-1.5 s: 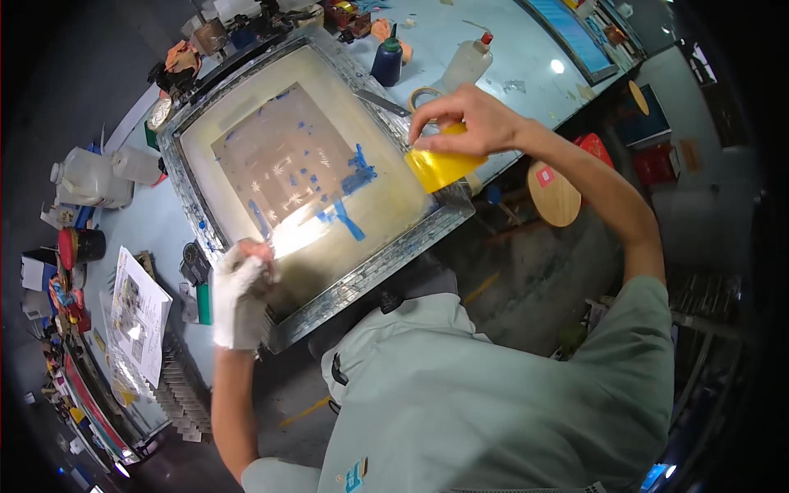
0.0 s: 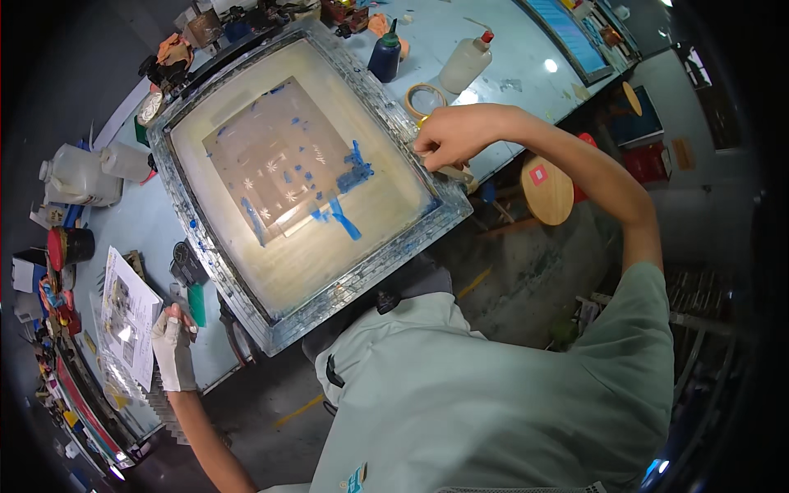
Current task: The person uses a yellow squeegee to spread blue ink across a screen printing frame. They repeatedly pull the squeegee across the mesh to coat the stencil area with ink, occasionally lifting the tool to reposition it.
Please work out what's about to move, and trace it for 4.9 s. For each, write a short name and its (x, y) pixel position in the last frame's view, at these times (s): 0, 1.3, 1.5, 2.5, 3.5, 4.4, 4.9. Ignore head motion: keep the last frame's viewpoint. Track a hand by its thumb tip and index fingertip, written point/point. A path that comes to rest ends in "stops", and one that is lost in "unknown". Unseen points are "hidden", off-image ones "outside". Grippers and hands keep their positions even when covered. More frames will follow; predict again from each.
strip of clear tape: (300, 234) (353, 127) (362, 124) (365, 128) (368, 123) stops
left hand: (170, 304)/(183, 321) (362, 270)/(389, 260) (426, 225)/(458, 218) (467, 279)/(480, 245) (432, 229)/(459, 220) (424, 227)/(459, 218) (425, 232)/(457, 219)
right hand: (429, 157)/(447, 153) (309, 21)/(311, 23) (300, 35)/(309, 38) (284, 33)/(296, 38) (295, 39)/(309, 38) stops

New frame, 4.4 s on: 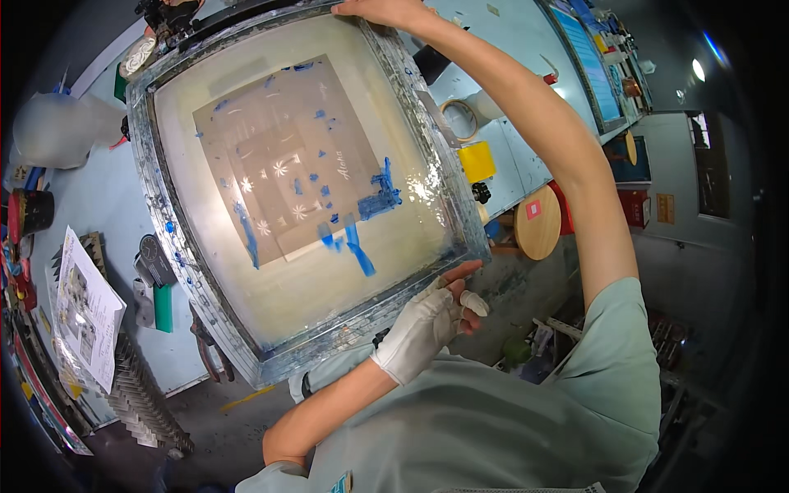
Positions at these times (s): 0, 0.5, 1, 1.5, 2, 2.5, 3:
left hand: (450, 279)/(477, 266) (452, 287)/(473, 265) (454, 285)/(476, 264) (455, 281)/(479, 262) (453, 277)/(476, 257) (461, 292)/(490, 277) (333, 38)/(322, 39)
right hand: (341, 11)/(360, 14) (339, 8)/(356, 10) (339, 10)/(358, 9) (345, 4)/(357, 5) (371, 55)/(402, 51) (450, 246)/(459, 262) (451, 253)/(473, 272)

